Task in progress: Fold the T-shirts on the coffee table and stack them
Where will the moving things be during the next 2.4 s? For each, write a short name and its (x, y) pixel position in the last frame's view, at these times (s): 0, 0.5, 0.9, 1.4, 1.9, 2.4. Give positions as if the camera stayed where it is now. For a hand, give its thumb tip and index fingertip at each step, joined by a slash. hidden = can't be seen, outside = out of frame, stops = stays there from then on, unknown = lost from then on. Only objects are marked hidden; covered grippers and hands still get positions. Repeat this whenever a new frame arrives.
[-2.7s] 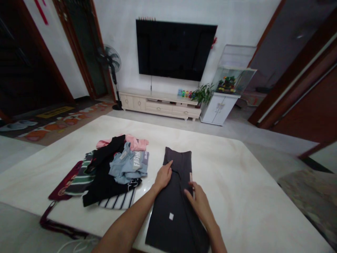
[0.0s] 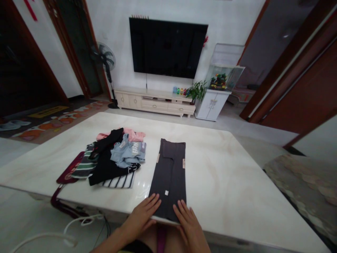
dark gray printed T-shirt: (170, 177) (169, 200) (170, 182) (170, 178) (179, 159) (171, 177)
left hand: (152, 221)/(163, 202) (151, 233)/(158, 236) (162, 162)/(163, 162) (161, 158)/(162, 155) (159, 157)/(164, 150) (177, 196)/(175, 181)

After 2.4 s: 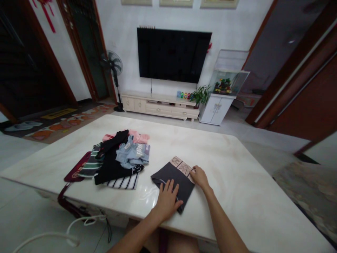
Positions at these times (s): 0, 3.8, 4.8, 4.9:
dark gray printed T-shirt: (175, 179) (257, 200) stops
light blue T-shirt: (132, 154) (172, 161) (193, 188) (187, 191)
left hand: (181, 200)/(179, 184) (149, 226)/(154, 227) (145, 146)/(147, 144) (157, 130)/(158, 126)
right hand: (190, 168)/(192, 167) (195, 143)/(193, 143) (279, 196)/(284, 194) unknown

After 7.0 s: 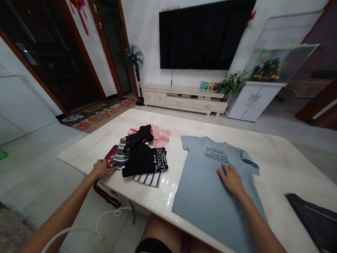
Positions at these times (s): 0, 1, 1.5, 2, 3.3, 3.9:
phone in dark red case with lanyard: (109, 157) hidden hidden outside outside outside
right hand: (219, 168)/(221, 164) outside/(210, 241) unknown

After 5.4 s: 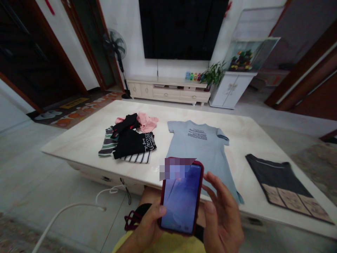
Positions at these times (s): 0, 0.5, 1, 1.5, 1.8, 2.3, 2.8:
left hand: (166, 207)/(183, 199) (177, 224)/(184, 196) (159, 197)/(184, 197) (171, 211)/(181, 200) (171, 216)/(181, 202) (167, 207)/(184, 200) (172, 214)/(180, 198)
right hand: (209, 203)/(217, 181) (201, 197)/(203, 180) stops

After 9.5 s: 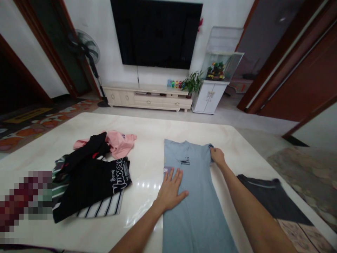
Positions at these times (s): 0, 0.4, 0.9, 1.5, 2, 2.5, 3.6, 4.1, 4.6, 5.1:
light blue T-shirt: (192, 193) (189, 195) (188, 204) (183, 202) (182, 200) (181, 201) (183, 200) (184, 208) (187, 209) (182, 189)
left hand: (189, 193)/(183, 171) (189, 193)/(184, 172) (188, 192)/(184, 173) (185, 176)/(185, 169) (183, 153)/(181, 153) (176, 155)/(173, 146) (192, 202)/(188, 183) outside (176, 188)/(173, 193) (169, 163)/(169, 159)
right hand: (206, 150)/(209, 149) (189, 144)/(192, 142) (208, 200)/(211, 199) outside/(205, 244) outside/(202, 239) outside/(201, 244) outside/(195, 235) outside (203, 188)/(199, 189) (191, 161)/(192, 158)

